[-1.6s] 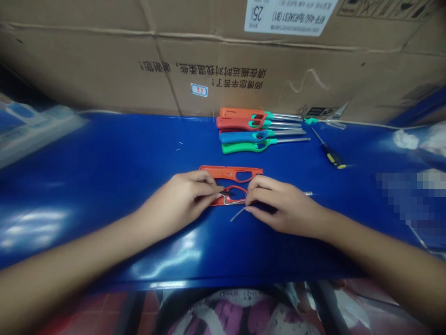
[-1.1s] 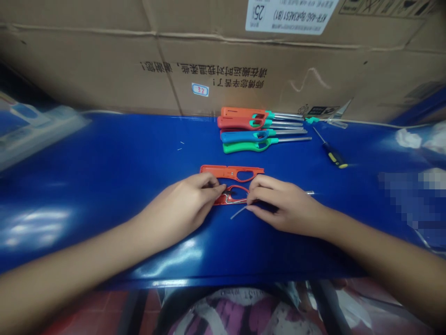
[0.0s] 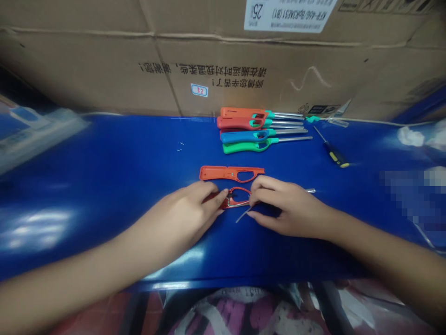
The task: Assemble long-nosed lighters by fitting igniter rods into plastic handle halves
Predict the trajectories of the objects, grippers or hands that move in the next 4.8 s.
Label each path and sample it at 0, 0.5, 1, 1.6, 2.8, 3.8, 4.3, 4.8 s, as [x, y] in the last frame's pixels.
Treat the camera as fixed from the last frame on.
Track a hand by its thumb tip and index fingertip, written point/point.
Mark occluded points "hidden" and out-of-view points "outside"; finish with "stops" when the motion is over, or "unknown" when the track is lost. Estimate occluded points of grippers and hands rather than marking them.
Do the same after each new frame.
open orange handle half with igniter rod: [239, 201] [240, 200] [240, 200] [242, 201] [243, 202] [245, 202] stops
left hand: [224, 210]/[227, 196] [222, 208]/[220, 203] [221, 206]/[230, 190] [226, 210]/[238, 202] [226, 209]/[238, 203] [221, 217]/[241, 206] stops
right hand: [253, 214]/[254, 210] [251, 209]/[255, 209] [252, 204]/[251, 207] [254, 200]/[255, 203] [256, 205]/[250, 206] [252, 198]/[247, 202] [253, 197]/[248, 203] [260, 186]/[255, 187]

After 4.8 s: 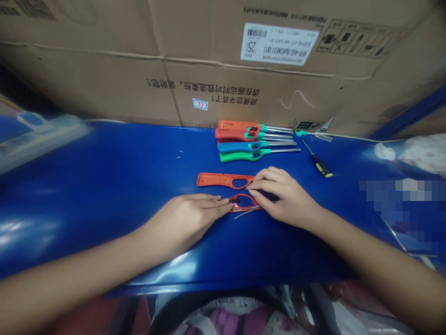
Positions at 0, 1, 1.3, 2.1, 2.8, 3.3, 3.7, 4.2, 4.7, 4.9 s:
green long-nosed lighter: [251, 155] [251, 155] [251, 155] [251, 155] [251, 157] [250, 158] [251, 169] stops
blue long-nosed lighter: [250, 146] [250, 146] [250, 146] [251, 148] [250, 145] [248, 147] [249, 151] [250, 160] stops
left hand: [220, 218]/[236, 210] [184, 152]/[183, 150] [199, 157]/[200, 153] [226, 156]/[223, 143] [225, 151]/[220, 143] [223, 151]/[219, 143] [219, 149]/[217, 143] [221, 144]/[221, 137] [222, 146]/[219, 135] [220, 140]/[218, 124]
right hand: [253, 192]/[249, 193] [293, 157]/[296, 146] [311, 160]/[320, 161] [278, 164]/[278, 149] [257, 162]/[257, 157] [259, 164]/[257, 172] [254, 149]/[249, 141] [244, 141]/[248, 134] stops

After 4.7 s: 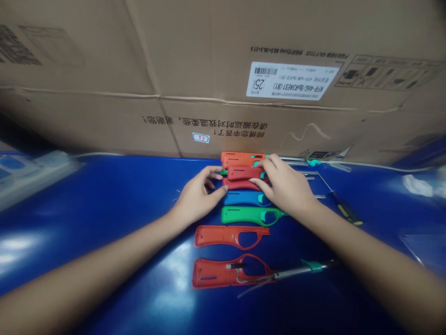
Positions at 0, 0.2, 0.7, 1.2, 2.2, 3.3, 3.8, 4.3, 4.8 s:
orange long-nosed lighter: [255, 160] [254, 162] [252, 162] [243, 157] [269, 209] [264, 219] [270, 217] [269, 221] [267, 227]
black and yellow screwdriver: [341, 204] [341, 204] [341, 204] [355, 199] [403, 183] [184, 200] [277, 167] [260, 174] [252, 204]
left hand: [226, 186]/[223, 172] [224, 178]/[222, 159] [228, 172]/[226, 161] [208, 154]/[206, 148] [217, 197]/[210, 188] [169, 213]/[174, 201] [225, 218]/[225, 199] [221, 219]/[221, 214] [228, 235]/[228, 233]
right hand: [253, 179]/[258, 170] [253, 183]/[256, 171] [248, 181]/[252, 160] [280, 182]/[288, 177] [383, 171]/[373, 166] [169, 193]/[185, 184] [286, 117]/[277, 141] [263, 135]/[261, 153] [238, 179]/[242, 185]

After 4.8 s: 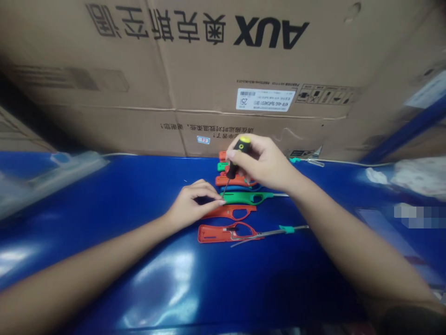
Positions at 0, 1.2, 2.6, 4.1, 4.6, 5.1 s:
black and yellow screwdriver: [234, 165] [241, 130] [222, 143] [220, 150] [225, 152] [221, 152]
left hand: [224, 204]/[224, 203] [223, 185]/[224, 167] [224, 187]/[225, 179] stops
right hand: [227, 153]/[230, 159] [236, 141]/[232, 102] [217, 152]/[216, 125] [219, 141]/[209, 130] [216, 144]/[216, 137] [217, 144]/[211, 135]

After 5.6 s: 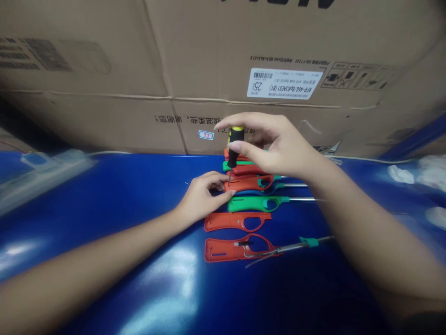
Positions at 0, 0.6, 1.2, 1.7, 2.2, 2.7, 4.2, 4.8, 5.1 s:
orange long-nosed lighter: [260, 183] [260, 183] [260, 183] [260, 182] [259, 182] [257, 183] [258, 183] [258, 182] [249, 182]
black and yellow screwdriver: [233, 152] [235, 151] [233, 153] [236, 154] [243, 150] [232, 156] [237, 155] [227, 157] [224, 161]
right hand: [228, 145]/[220, 129] [232, 138]/[219, 130] [231, 139]/[217, 125] [228, 138]/[220, 131] [232, 144]/[225, 121] [223, 148]/[212, 132] [224, 144]/[218, 131] [229, 144]/[214, 128] [216, 144]/[214, 129]

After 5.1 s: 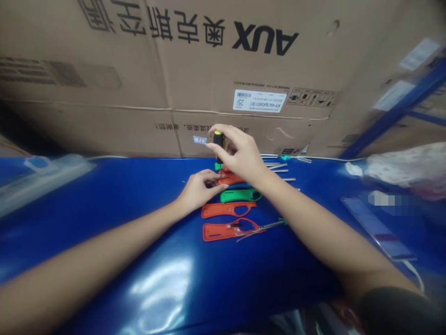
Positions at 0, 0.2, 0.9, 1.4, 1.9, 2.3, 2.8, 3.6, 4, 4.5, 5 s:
orange long-nosed lighter: [237, 178] [234, 180] [246, 175] stops
black and yellow screwdriver: [219, 154] [214, 151] [326, 156] [323, 179] [324, 180] stops
small turquoise plastic trigger: [285, 157] [285, 157] [285, 157] [285, 157] [285, 157] [286, 159] [256, 174] [252, 228] [252, 235] [247, 219] [247, 224]
left hand: [228, 187]/[224, 184] [229, 187]/[225, 183] [227, 181]/[224, 174] [225, 181]/[224, 172] [224, 181]/[225, 172] [224, 182]/[227, 172] [246, 191]/[256, 176] [241, 228]/[250, 212] [244, 230]/[248, 227] [243, 227]/[241, 227] [233, 237]/[238, 231]
right hand: [211, 146]/[209, 135] [211, 152]/[200, 135] [317, 158]/[319, 155] [310, 178]/[312, 175] [297, 164]/[298, 158] [281, 160]/[281, 155] [261, 180]/[256, 176] [246, 217]/[239, 212] [245, 225]/[237, 215] [252, 224]/[259, 229] [262, 224]/[259, 229]

